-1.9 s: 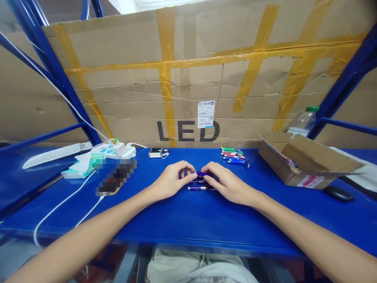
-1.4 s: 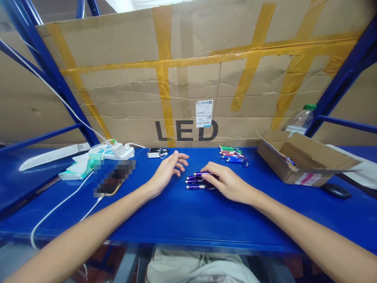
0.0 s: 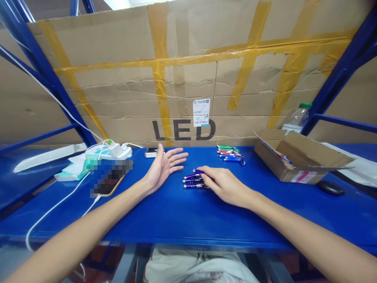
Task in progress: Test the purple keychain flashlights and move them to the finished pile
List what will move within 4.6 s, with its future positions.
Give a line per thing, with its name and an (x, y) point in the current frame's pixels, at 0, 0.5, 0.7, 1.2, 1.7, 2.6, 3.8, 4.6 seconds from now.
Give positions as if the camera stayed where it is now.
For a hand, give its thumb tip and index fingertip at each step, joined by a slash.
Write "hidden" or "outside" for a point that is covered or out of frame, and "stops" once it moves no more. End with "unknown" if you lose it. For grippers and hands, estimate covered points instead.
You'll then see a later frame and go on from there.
purple keychain flashlight: (200, 172) (199, 174) (199, 175) (199, 176) (197, 188) (196, 198) stops
purple keychain flashlight: (193, 186) (193, 186) (193, 186) (193, 186) (193, 186) (196, 190) (202, 174) (203, 172)
left hand: (164, 141)/(185, 148) (164, 141)/(185, 149) (163, 140)/(185, 149) (165, 141)/(186, 149) (180, 150)/(186, 157) (170, 144)/(180, 151) (162, 141)/(181, 149) (164, 141)/(182, 149)
right hand: (201, 175)/(194, 173) (201, 177)/(193, 174) (200, 178)/(193, 174) (200, 179)/(191, 175) (197, 192)/(199, 192) (197, 192)/(197, 190) (201, 176)/(194, 175) (201, 176)/(194, 174)

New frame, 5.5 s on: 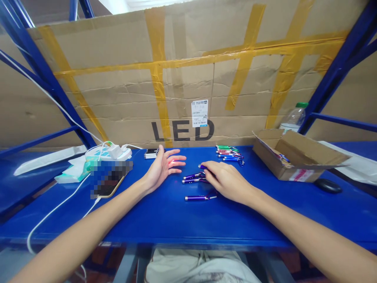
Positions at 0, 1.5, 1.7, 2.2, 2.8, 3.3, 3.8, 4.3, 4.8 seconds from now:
purple keychain flashlight: (204, 167) (199, 174) (199, 174) (199, 174) (198, 183) (198, 194) stops
purple keychain flashlight: (191, 182) (191, 182) (191, 182) (191, 182) (191, 182) (191, 182) (197, 176) (201, 168) (202, 169)
right hand: (205, 172)/(198, 168) (201, 178)/(192, 174) (201, 178)/(192, 175) (201, 178)/(192, 174) (199, 186)/(191, 184) (199, 183)/(190, 181) (200, 177)/(199, 178) (200, 169)/(200, 173) (200, 169)/(198, 175)

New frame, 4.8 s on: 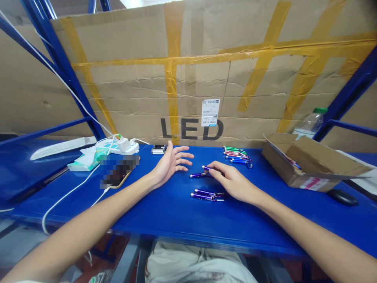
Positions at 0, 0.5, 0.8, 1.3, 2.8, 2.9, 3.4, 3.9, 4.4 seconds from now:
purple keychain flashlight: (210, 169) (212, 175) (210, 177) (209, 175) (207, 177) (206, 180) (208, 189) stops
purple keychain flashlight: (198, 175) (198, 175) (198, 175) (198, 175) (198, 175) (198, 175) (198, 175) (208, 175) (210, 170)
right hand: (208, 168)/(206, 174) (208, 176)/(204, 178) (207, 177)/(202, 179) (206, 175)/(202, 178) (205, 179)/(197, 176) (205, 182)/(197, 178) (206, 177)/(199, 178) (207, 176)/(204, 177) (208, 173)/(203, 172)

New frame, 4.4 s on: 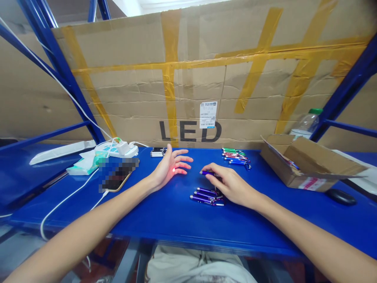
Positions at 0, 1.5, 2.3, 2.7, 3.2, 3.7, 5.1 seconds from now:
purple keychain flashlight: (207, 172) (207, 175) (203, 174) (203, 176) (203, 176) (203, 180) (204, 176)
left hand: (171, 142)/(189, 152) (172, 142)/(190, 152) (172, 142)/(190, 152) (173, 142)/(190, 152) (173, 142)/(190, 152) (183, 147)/(191, 155) (201, 190)/(202, 176)
right hand: (206, 175)/(202, 174) (205, 177)/(200, 175) (207, 179)/(195, 173) (206, 181)/(193, 176) (205, 181)/(194, 175) (206, 182)/(199, 178) (206, 176)/(208, 182)

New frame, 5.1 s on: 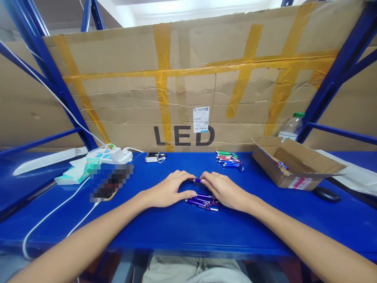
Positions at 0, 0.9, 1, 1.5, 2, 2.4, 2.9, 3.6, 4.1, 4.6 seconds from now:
purple keychain flashlight: (196, 204) (196, 204) (196, 204) (196, 204) (196, 204) (200, 204) (195, 192) (196, 189) (196, 190) (199, 187)
purple keychain flashlight: (200, 200) (200, 200) (200, 200) (200, 200) (200, 200) (202, 200) (196, 189) (196, 185) (197, 186) (199, 184)
purple keychain flashlight: (204, 197) (204, 197) (204, 197) (204, 197) (204, 197) (204, 197) (198, 187) (197, 182) (197, 183) (200, 180)
purple keychain flashlight: (199, 180) (199, 180) (199, 180) (199, 182) (205, 186) (199, 183) (200, 183) (197, 179) (197, 180) (198, 177)
left hand: (197, 195)/(197, 180) (195, 190)/(196, 180) (195, 190)/(196, 180) (196, 192)/(198, 179) (198, 211)/(203, 188) (198, 209)/(203, 196) (194, 196)/(196, 186) (186, 190)/(190, 177) (187, 187)/(193, 179) (184, 182)/(187, 176)
right hand: (201, 179)/(203, 186) (202, 183)/(201, 187) (202, 182)/(202, 188) (203, 185)/(197, 184) (212, 175)/(204, 177) (210, 181)/(201, 182) (210, 177)/(203, 180) (206, 187)/(203, 185) (199, 190)/(198, 183) (203, 186)/(204, 185)

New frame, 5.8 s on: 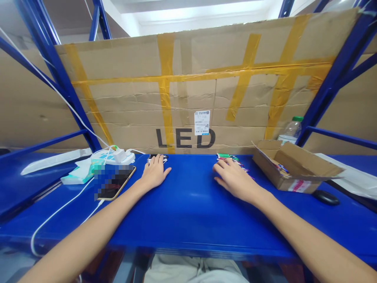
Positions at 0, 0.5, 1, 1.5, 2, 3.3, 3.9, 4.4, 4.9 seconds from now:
bunch of silver keychain flashlights: (154, 160) (164, 163) (172, 175) (171, 174) (181, 181) (191, 189) (194, 189) stops
left hand: (169, 166)/(164, 156) (170, 167)/(168, 162) (176, 165)/(176, 163) (171, 166)/(167, 168) (182, 172)/(182, 177) (193, 195)/(193, 187) (190, 174)/(184, 178) (186, 172)/(173, 180) (185, 169)/(171, 178)
right hand: (218, 176)/(216, 175) (209, 184)/(210, 183) (209, 182)/(210, 183) (210, 181)/(211, 183) (209, 181)/(210, 184) (198, 204)/(196, 190) (201, 194)/(199, 188) stops

